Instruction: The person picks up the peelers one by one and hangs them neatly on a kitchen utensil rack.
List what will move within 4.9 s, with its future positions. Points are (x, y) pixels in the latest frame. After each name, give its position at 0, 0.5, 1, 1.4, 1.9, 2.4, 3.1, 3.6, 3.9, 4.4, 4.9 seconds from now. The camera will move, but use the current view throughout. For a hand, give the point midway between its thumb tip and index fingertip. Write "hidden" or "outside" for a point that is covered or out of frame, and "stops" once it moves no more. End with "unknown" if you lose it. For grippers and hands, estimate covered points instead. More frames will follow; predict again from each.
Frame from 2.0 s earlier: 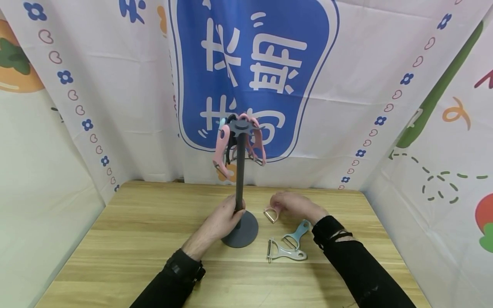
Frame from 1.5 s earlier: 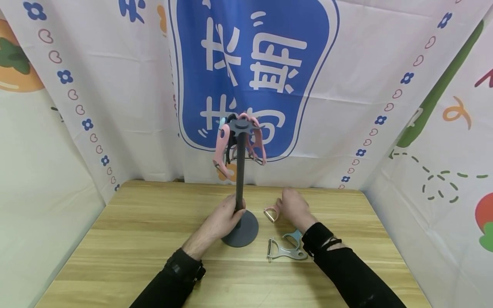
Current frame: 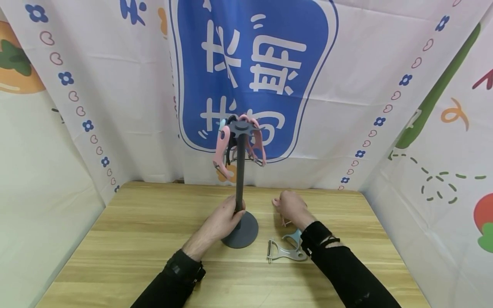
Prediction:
pink peeler: (280, 210) (278, 199) (280, 188) (280, 181) (278, 173) (282, 163) (287, 151) (284, 149) (282, 147) (277, 143) (271, 141)
right hand: (271, 206) (271, 199) (274, 188) (273, 182) (271, 172) (275, 161) (280, 151) (278, 148) (276, 147) (272, 143) (265, 138)

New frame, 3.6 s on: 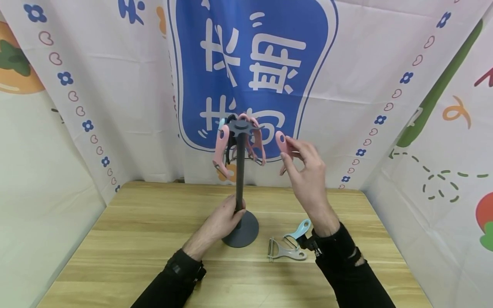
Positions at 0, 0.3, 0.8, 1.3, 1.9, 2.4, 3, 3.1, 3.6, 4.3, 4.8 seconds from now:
pink peeler: (283, 148) (281, 146) (276, 142) (270, 140) (265, 140) (260, 143) stops
right hand: (278, 147) (276, 146) (272, 142) (265, 137) (260, 138) (255, 143) (263, 149) (266, 151) (275, 160) (285, 174) (292, 182)

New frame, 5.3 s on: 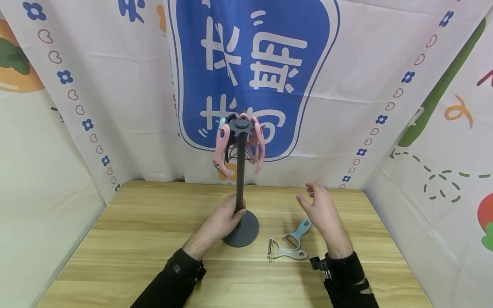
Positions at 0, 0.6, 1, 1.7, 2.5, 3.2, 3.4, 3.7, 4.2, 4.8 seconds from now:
light blue peeler: (298, 233) (298, 233) (298, 233) (297, 233) (299, 230) (298, 226) stops
right hand: (295, 190) (297, 205) (299, 219) (298, 230) (294, 233) (294, 225) (296, 222) (296, 221) (290, 227) (289, 223)

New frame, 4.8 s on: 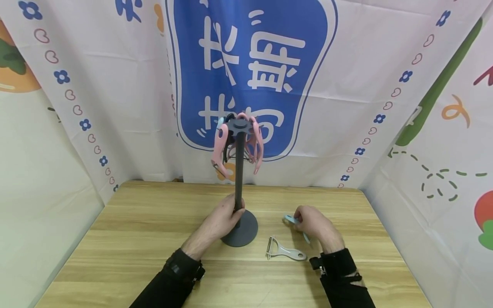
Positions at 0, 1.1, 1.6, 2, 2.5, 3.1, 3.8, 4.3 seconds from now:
light blue peeler: (295, 223) (295, 198) (294, 188) (291, 182) (288, 173) (283, 159) (273, 149) (264, 146)
right hand: (288, 223) (285, 198) (284, 188) (281, 181) (279, 171) (274, 159) (266, 149) (257, 147)

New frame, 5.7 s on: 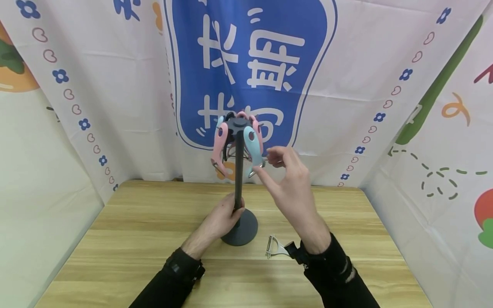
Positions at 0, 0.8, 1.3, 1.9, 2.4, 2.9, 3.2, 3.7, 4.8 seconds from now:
right hand: (254, 161) (269, 179) (269, 194) (269, 215) (270, 228) (273, 241) (276, 246) (277, 245) (272, 235)

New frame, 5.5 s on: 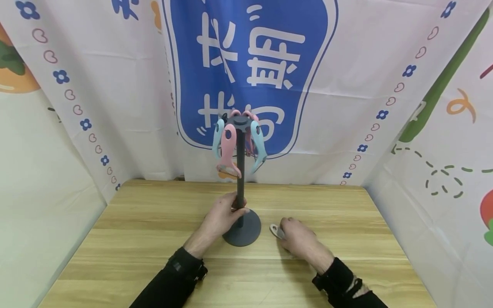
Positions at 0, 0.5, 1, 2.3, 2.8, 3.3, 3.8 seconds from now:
gray peeler: (279, 233) (278, 233) (277, 234) (287, 182) (289, 168) (284, 153) hidden
right hand: (275, 235) (274, 236) (274, 236) (281, 186) (284, 170) (280, 155) unknown

